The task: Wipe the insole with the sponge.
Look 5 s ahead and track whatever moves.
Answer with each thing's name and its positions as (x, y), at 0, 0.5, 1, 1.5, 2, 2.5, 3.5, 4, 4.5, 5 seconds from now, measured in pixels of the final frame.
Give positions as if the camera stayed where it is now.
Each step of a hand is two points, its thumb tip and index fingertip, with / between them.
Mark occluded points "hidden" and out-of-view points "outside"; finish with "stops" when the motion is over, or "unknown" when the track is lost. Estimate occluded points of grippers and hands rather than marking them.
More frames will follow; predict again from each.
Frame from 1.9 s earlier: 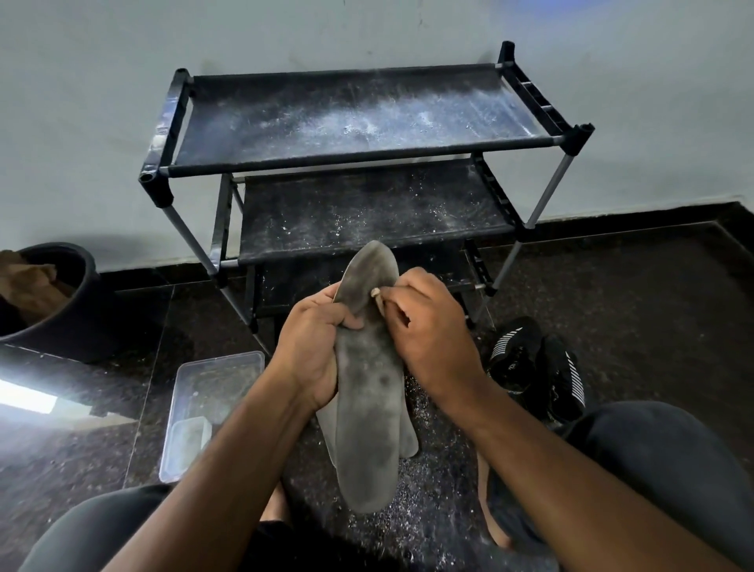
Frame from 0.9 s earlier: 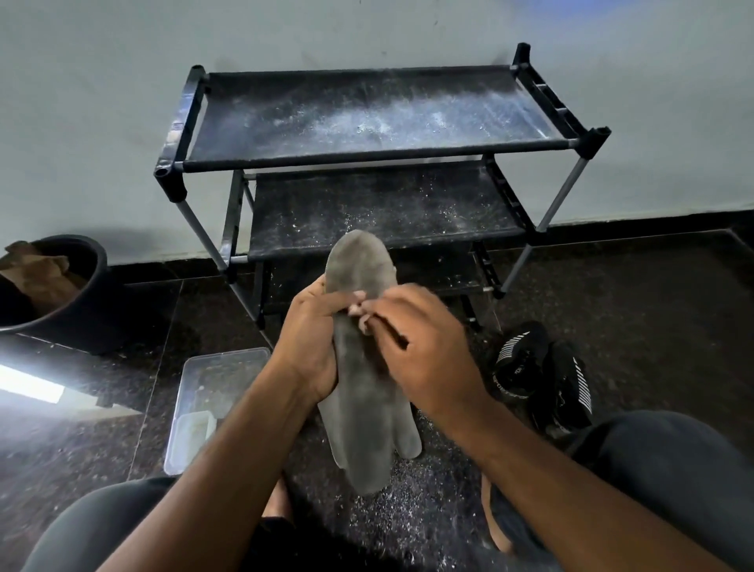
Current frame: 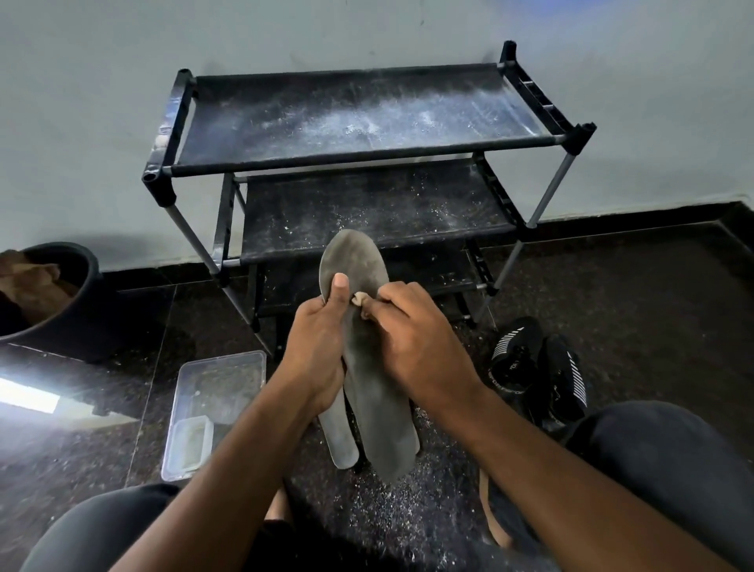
dark-stained grey insole: (368, 357) (363, 354) (359, 287) (357, 284) (358, 281) (356, 282) (368, 357) (387, 370) (437, 396) (437, 401)
small beige sponge: (359, 300) (354, 311) (352, 306) (345, 317) (348, 312) (343, 313) (413, 312) (424, 364) (457, 399) (446, 393)
left hand: (343, 278)/(380, 303) (340, 273)/(384, 295) (338, 271)/(393, 290) (335, 274)/(388, 290) (339, 278)/(391, 304) (336, 279)/(392, 302) (320, 285)/(373, 287) (346, 301)/(376, 319) (401, 380)/(404, 380) (399, 380)/(404, 374)
right hand: (374, 311)/(373, 306) (362, 318)/(363, 318) (363, 314)/(353, 318) (359, 331)/(349, 327) (358, 323)/(349, 325) (353, 318)/(343, 315) (424, 295)/(411, 312) (402, 343)/(405, 347) (454, 382)/(458, 383) (451, 386)/(462, 393)

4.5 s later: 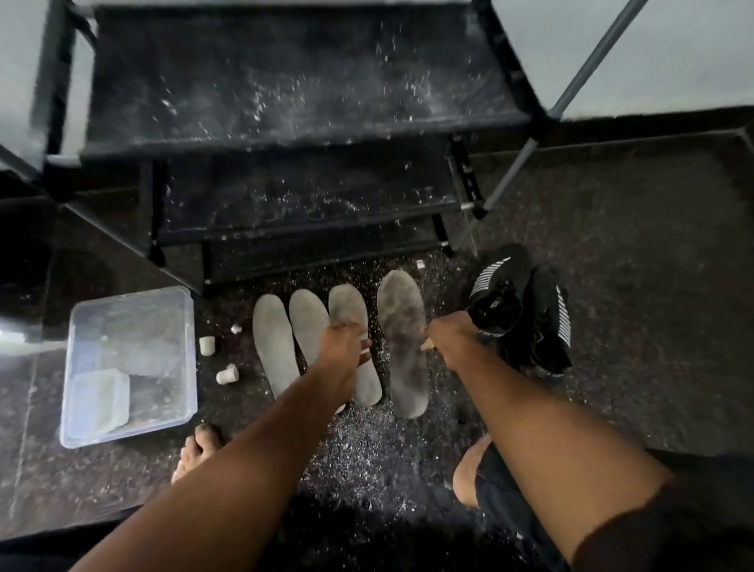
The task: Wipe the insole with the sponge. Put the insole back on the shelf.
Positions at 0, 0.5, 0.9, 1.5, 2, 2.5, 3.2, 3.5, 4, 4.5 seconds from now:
small beige sponge: (428, 343) (414, 336) (404, 330) hidden hidden hidden (101, 396) (104, 404) stops
left hand: (358, 328)/(363, 327) (358, 324)/(365, 316) (367, 325)/(375, 316) (286, 300)/(293, 311) (13, 402)/(34, 402) (21, 428)/(24, 424) (48, 416)/(58, 406) (56, 331)/(73, 333) (254, 349)/(260, 352) (269, 363)/(258, 366)
right hand: (425, 327)/(430, 326) (421, 327)/(433, 334) (399, 313)/(409, 325) (339, 311)/(336, 329) (162, 357)/(139, 373) (74, 409)/(86, 392) (76, 399)/(75, 396) (154, 351)/(152, 360) (320, 332)/(321, 330) (320, 345)/(337, 339)

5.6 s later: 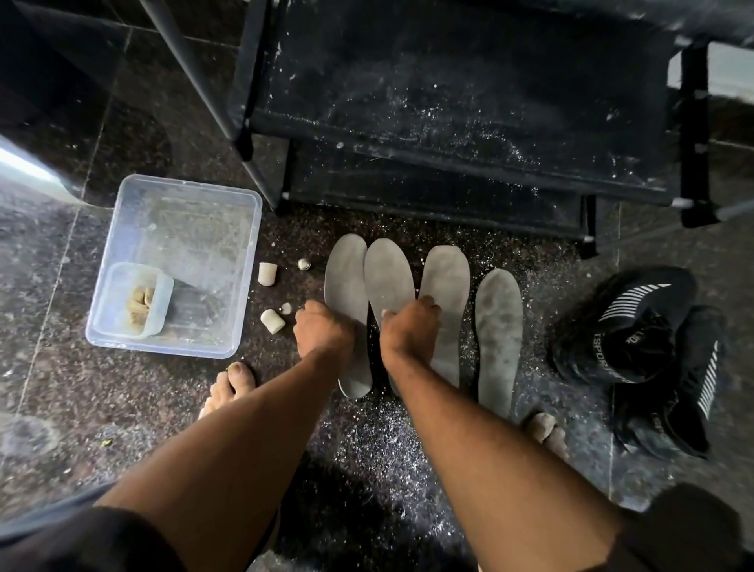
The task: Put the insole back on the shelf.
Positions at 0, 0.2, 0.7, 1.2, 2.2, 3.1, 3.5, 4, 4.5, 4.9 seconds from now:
dark-stained grey insole: (498, 344) (498, 344) (498, 344) (498, 344) (498, 344) (498, 344) (498, 344) (498, 344) (494, 343) (498, 329)
light grey insole: (348, 304) (350, 306) (347, 299) (348, 280) outside outside outside stops
light grey insole: (389, 295) (388, 294) (397, 308) (452, 315) outside outside outside stops
left hand: (341, 317)/(322, 316) (345, 319)/(325, 317) (344, 296)/(336, 298) (335, 269)/(328, 300) outside outside (413, 0)/(417, 31) (437, 332)/(435, 339) (432, 366)/(414, 362) (425, 349)/(434, 344)
right hand: (387, 310)/(418, 305) (385, 309)/(418, 293) (418, 291)/(418, 285) (520, 272)/(512, 257) outside outside (662, 34)/(651, 15) (552, 346)/(538, 336) (497, 363)/(513, 366) (509, 355)/(513, 351)

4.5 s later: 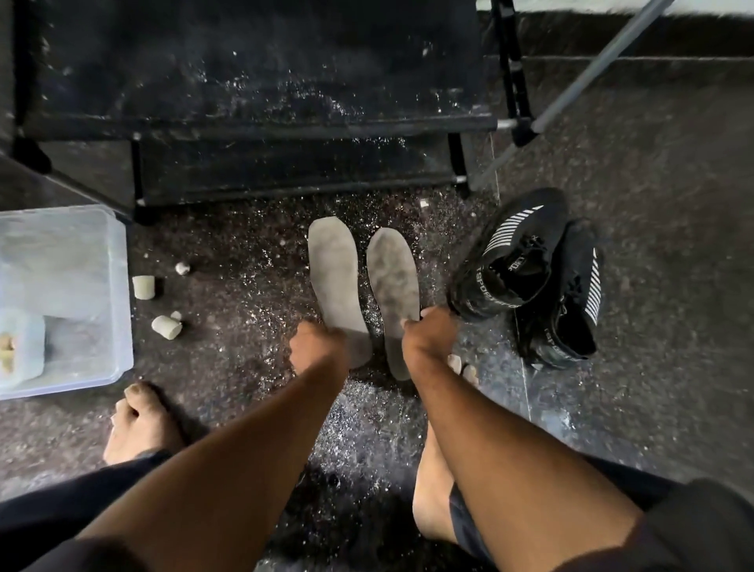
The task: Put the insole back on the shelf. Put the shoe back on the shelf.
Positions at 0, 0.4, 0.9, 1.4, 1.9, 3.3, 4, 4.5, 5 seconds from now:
dark-stained grey insole: (395, 301) (386, 287) (404, 204) outside outside outside stops
light grey insole with blunt toe: (338, 291) (327, 273) (313, 208) outside outside outside stops
black shoe with white stripes: (509, 256) (509, 256) (509, 256) (509, 256) (509, 256) (509, 256) (509, 256) (513, 256) outside
black shoe with white stripes: (573, 295) (573, 295) (573, 295) (573, 295) (573, 295) (573, 295) (573, 295) (578, 291) outside
left hand: (335, 337)/(319, 339) (317, 323)/(320, 317) (292, 299)/(303, 294) (278, 34)/(258, 8) outside (511, 282)/(520, 280) (486, 303)/(511, 275) (503, 307)/(503, 296) outside
right hand: (400, 319)/(418, 318) (401, 309)/(403, 304) (420, 239)/(432, 261) outside outside (573, 290)/(563, 297) (563, 344)/(557, 336) (535, 328)/(534, 324) outside

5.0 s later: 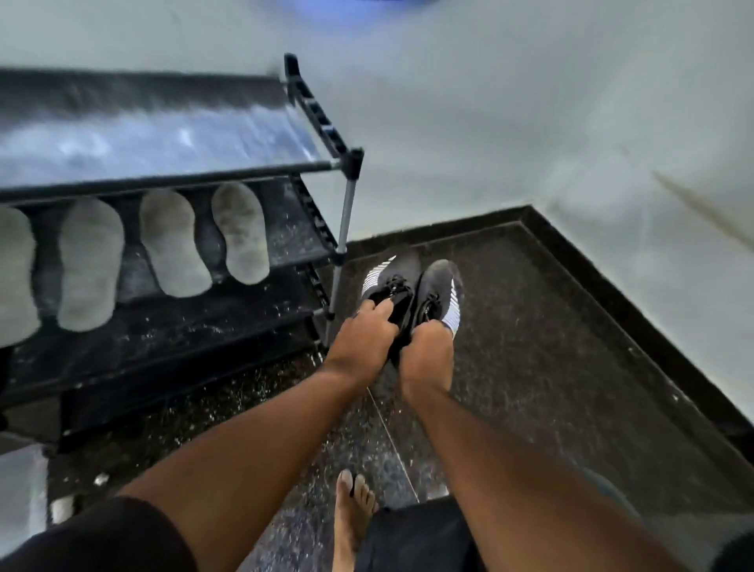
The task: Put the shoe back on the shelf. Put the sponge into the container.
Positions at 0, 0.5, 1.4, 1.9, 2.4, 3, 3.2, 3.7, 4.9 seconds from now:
black shoe with white stripes: (390, 289) (412, 81) outside outside outside outside hidden hidden hidden
black shoe with white stripes: (436, 301) (536, 79) outside outside outside hidden hidden hidden hidden
white cylindrical piece: (62, 509) (62, 509) (62, 509) (62, 509) (62, 509) (62, 509) (62, 509) (62, 509) (44, 503)
white cylindrical piece: (84, 543) (84, 543) (84, 543) (84, 543) (84, 543) (84, 543) (84, 543) (84, 543) (46, 559)
left hand: (392, 334)/(391, 334) (423, 166)/(423, 162) outside outside outside outside outside (46, 552)/(49, 540) outside/(32, 568)
right hand: (417, 341)/(413, 342) (467, 189)/(460, 183) (67, 91)/(70, 93) (37, 118)/(38, 104) outside outside (7, 491)/outside (70, 508)/(64, 502) (58, 507)/(40, 501)

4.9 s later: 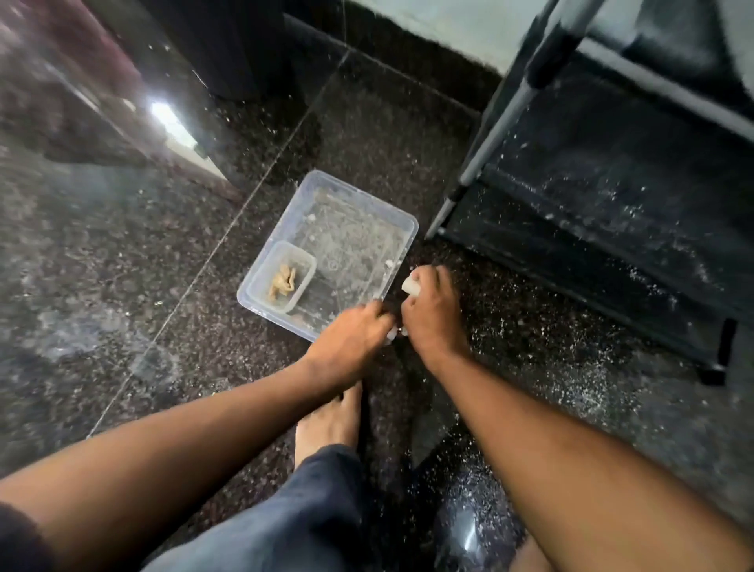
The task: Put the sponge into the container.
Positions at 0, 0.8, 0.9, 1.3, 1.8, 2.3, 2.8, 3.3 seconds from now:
white cylindrical piece: (411, 285) (324, 321) (322, 320) (325, 321) (328, 322) hidden hidden hidden
white cylindrical piece: (390, 335) hidden hidden hidden (310, 316) hidden hidden hidden
left hand: (379, 339)/(379, 331) (320, 309)/(314, 303) (320, 313)/(313, 304) (330, 333)/(333, 311) (411, 312)/(408, 314) (381, 300)/(377, 289) (316, 314)/(319, 307) (326, 313)/(323, 309)
right hand: (419, 300)/(413, 282) (337, 319)/(326, 315) (331, 320)/(324, 315) (357, 308)/(353, 298) (442, 301)/(440, 293) (426, 298)/(424, 296) (351, 326)/(346, 327) (337, 319)/(334, 330)

